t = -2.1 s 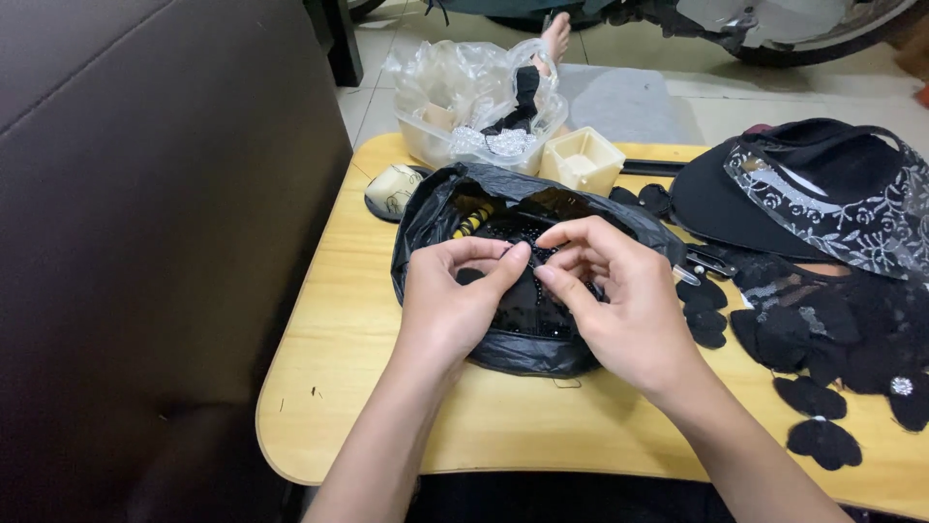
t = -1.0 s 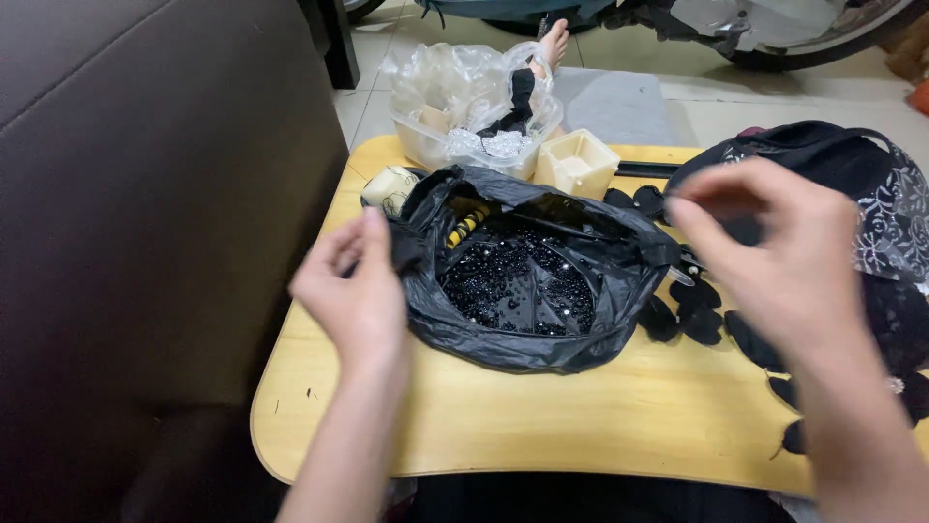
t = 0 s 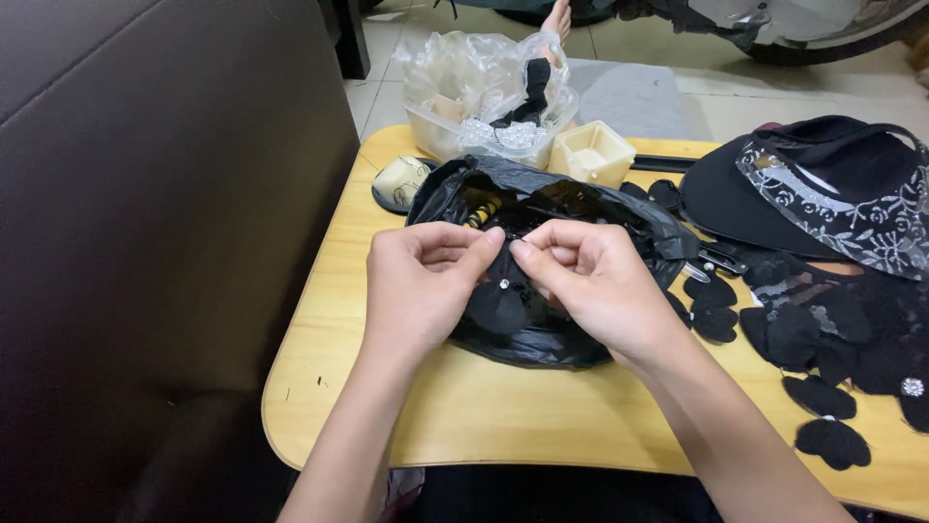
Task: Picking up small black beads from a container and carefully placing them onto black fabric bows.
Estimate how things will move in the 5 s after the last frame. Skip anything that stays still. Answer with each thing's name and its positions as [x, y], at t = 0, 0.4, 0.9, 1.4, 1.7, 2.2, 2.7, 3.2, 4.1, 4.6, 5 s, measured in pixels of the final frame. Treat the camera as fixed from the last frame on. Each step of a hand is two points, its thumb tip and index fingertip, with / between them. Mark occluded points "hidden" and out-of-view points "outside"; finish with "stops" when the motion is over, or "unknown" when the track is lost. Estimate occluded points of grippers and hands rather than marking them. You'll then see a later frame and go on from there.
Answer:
black fabric bow with beaded edge: [502, 283] [502, 289] [477, 286] [377, 281] [381, 281] [379, 291] [367, 289] stops
thin sewing needle with black thread: [512, 241] [513, 247] [544, 259] [649, 226] [771, 206] [792, 234] [576, 253] [574, 277] [573, 280] [551, 262] [543, 268]
left hand: [497, 241]/[487, 241] [496, 252]/[490, 251] [468, 250]/[464, 245] [363, 253]/[364, 260] [358, 256]/[349, 273] [354, 266]/[345, 282] [436, 243]/[458, 211] [490, 288]/[508, 270] [487, 291]/[509, 275] [485, 290]/[503, 277] [484, 289]/[501, 284]
right hand: [519, 249]/[508, 265] [523, 255]/[508, 264] [551, 269]/[548, 277] [661, 241]/[652, 257] [780, 209]/[771, 233] [837, 193]/[790, 233] [587, 250]/[576, 259] [591, 297]/[584, 285] [593, 299]/[583, 281] [572, 280]/[565, 274] [559, 281]/[551, 278]

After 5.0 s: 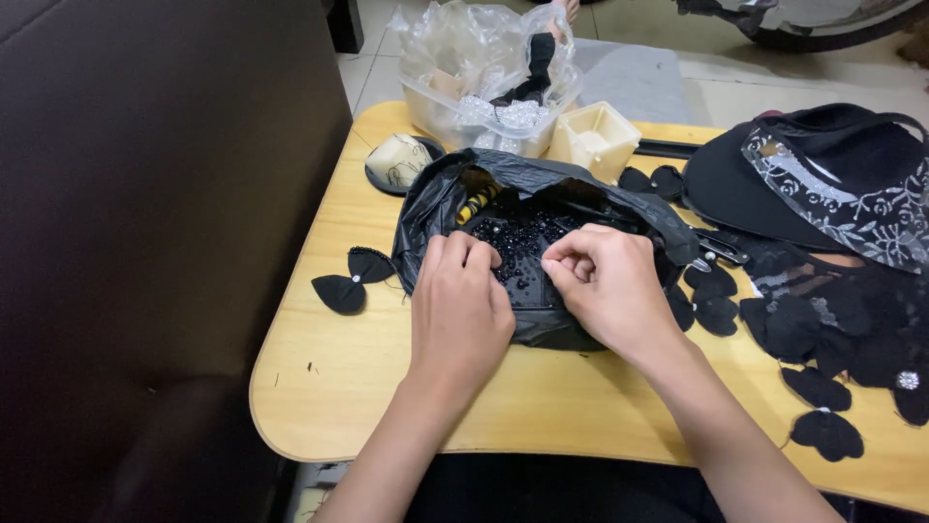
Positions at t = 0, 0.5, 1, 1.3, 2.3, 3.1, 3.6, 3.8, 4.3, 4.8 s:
right hand: [556, 271]/[548, 268] [558, 267]/[541, 251] [558, 270]/[541, 271] [556, 270]/[541, 269] [550, 269]/[535, 270] [554, 271]/[544, 274] [557, 275]/[549, 280] stops

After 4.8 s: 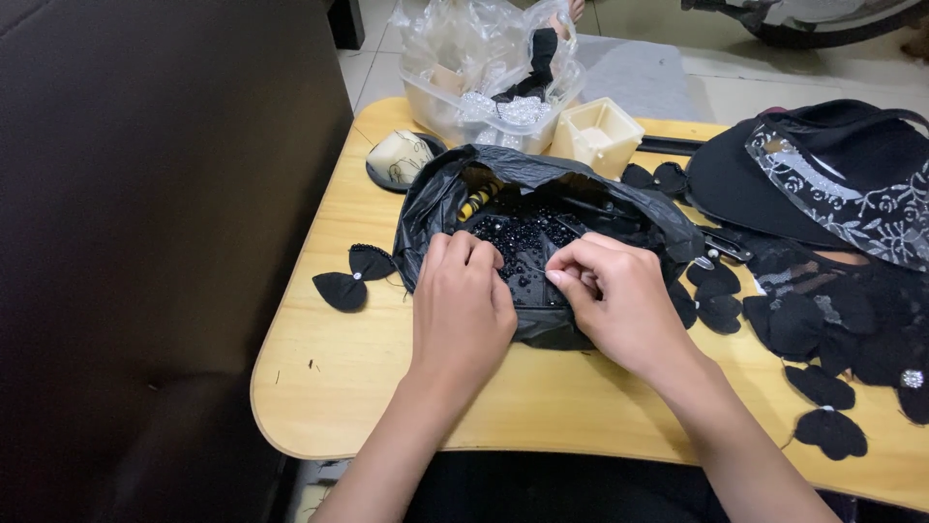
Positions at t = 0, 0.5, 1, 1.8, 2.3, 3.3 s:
thin sewing needle with black thread: [543, 270] [541, 271] [539, 260] [540, 214] [542, 220] [551, 221]
left hand: [486, 276]/[499, 277] [485, 277]/[498, 276] [487, 268]/[501, 268] [561, 237]/[538, 229] [551, 245]/[547, 243] [357, 172]/[361, 197]
right hand: [561, 278]/[551, 282] [559, 278]/[550, 285] [551, 266]/[539, 266] [555, 242]/[543, 234] [552, 243]/[547, 228] [559, 239]/[539, 217]

